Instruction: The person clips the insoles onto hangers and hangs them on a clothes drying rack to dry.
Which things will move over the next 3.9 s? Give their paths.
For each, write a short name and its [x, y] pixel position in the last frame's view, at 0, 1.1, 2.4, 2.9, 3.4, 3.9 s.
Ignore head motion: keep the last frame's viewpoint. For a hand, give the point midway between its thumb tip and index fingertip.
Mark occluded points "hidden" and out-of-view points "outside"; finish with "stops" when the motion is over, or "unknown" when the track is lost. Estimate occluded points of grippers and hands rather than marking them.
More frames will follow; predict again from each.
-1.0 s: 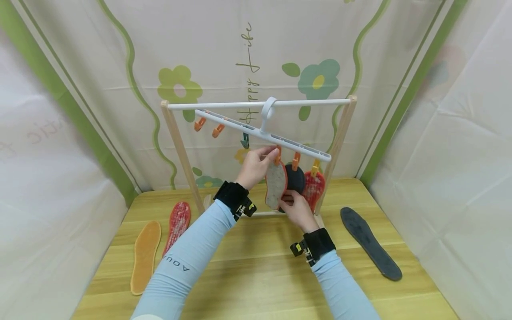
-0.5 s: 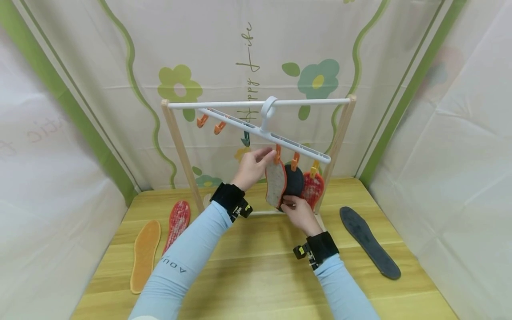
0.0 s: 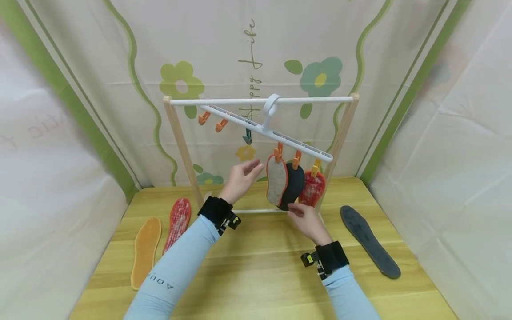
dark gray insole: [370, 242] [370, 242] [363, 234] [359, 232] [361, 243] [361, 244]
left hand: [261, 162] [190, 221] [212, 264] [212, 266] [211, 265] [209, 256]
right hand: [288, 210] [321, 232] [363, 223] [360, 223] [366, 224] [373, 227]

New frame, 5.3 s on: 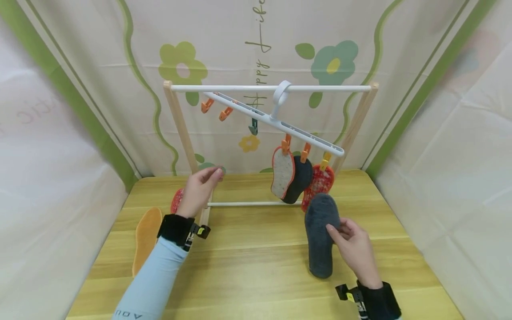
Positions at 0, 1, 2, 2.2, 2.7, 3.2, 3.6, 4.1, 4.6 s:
dark gray insole: [322, 235] [284, 217] [273, 211] [273, 210] [268, 203] [268, 200] [269, 196] [266, 195] [259, 190]
left hand: [220, 170] [244, 122] [254, 124] [253, 126] [257, 133] [260, 138] stops
right hand: [331, 226] [290, 208] [280, 201] [279, 200] [274, 194] [274, 191] [275, 189] [272, 187] [266, 183]

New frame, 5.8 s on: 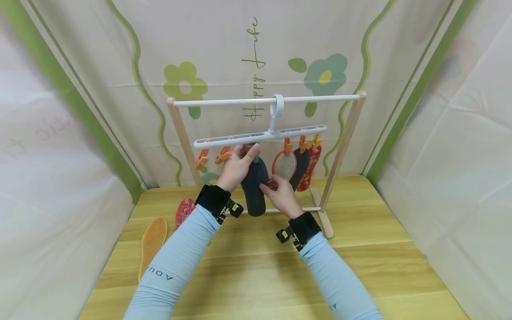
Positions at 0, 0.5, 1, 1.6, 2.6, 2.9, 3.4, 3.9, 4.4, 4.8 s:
red patterned insole: [184, 212] [184, 212] [184, 212] [184, 212] [184, 212] [184, 212] [184, 212] [184, 212] [185, 216] [184, 201]
left hand: [258, 145] [254, 144] [251, 143] [245, 145] [190, 219] [170, 229] [162, 232] [174, 217] [179, 218] [175, 210]
right hand: [261, 184] [262, 187] [269, 197] [282, 203] [298, 219] [302, 222] [307, 231] [310, 240] stops

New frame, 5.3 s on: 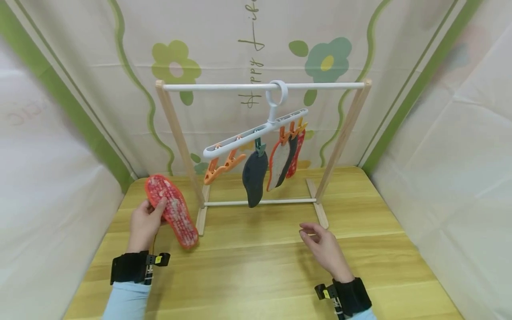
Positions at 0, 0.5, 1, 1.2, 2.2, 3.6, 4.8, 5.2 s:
red patterned insole: [174, 211] [193, 229] [211, 229] [218, 227] [221, 220] [212, 214] [224, 204] [225, 200]
left hand: [161, 198] [185, 210] [205, 211] [212, 207] [219, 199] [217, 196] [223, 189] [221, 187]
right hand: [301, 232] [298, 224] [283, 195] [271, 178] [234, 151] [225, 150] [222, 153] [219, 154]

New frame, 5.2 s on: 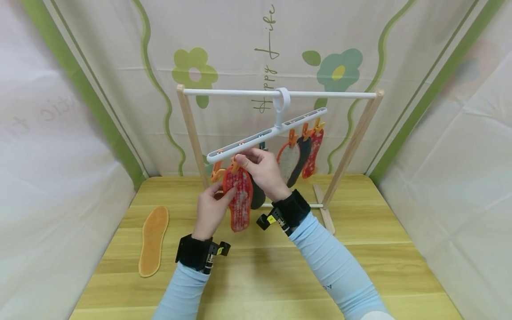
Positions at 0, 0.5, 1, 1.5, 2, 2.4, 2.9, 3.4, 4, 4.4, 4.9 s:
red patterned insole: [239, 197] [238, 192] [238, 190] [235, 187] [236, 188] [236, 189] [232, 190] stops
orange-yellow insole: [153, 241] [153, 241] [153, 241] [153, 241] [153, 241] [153, 241] [153, 241] [152, 226] [145, 219] [146, 214] [147, 207]
left hand: [233, 186] [232, 182] [234, 182] [230, 182] [231, 184] [227, 194] [186, 216] [159, 220] [148, 209] unknown
right hand: [234, 154] [237, 154] [255, 159] [282, 181] [298, 198] [305, 204] [310, 218] [311, 229] [307, 237] [306, 242] [304, 244]

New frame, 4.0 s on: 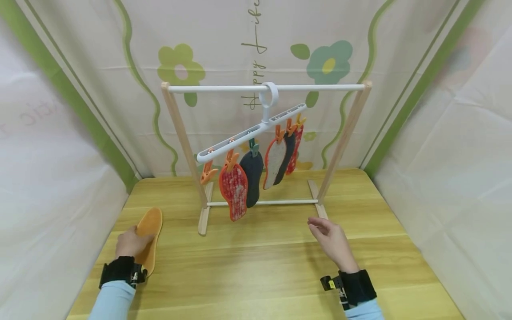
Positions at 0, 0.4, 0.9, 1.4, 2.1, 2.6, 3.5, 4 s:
orange-yellow insole: [148, 241] [149, 236] [151, 228] [162, 229] [164, 228] [161, 224] [148, 222] hidden
right hand: [311, 224] [311, 229] [310, 232] [291, 218] [221, 171] [207, 165] [200, 163] unknown

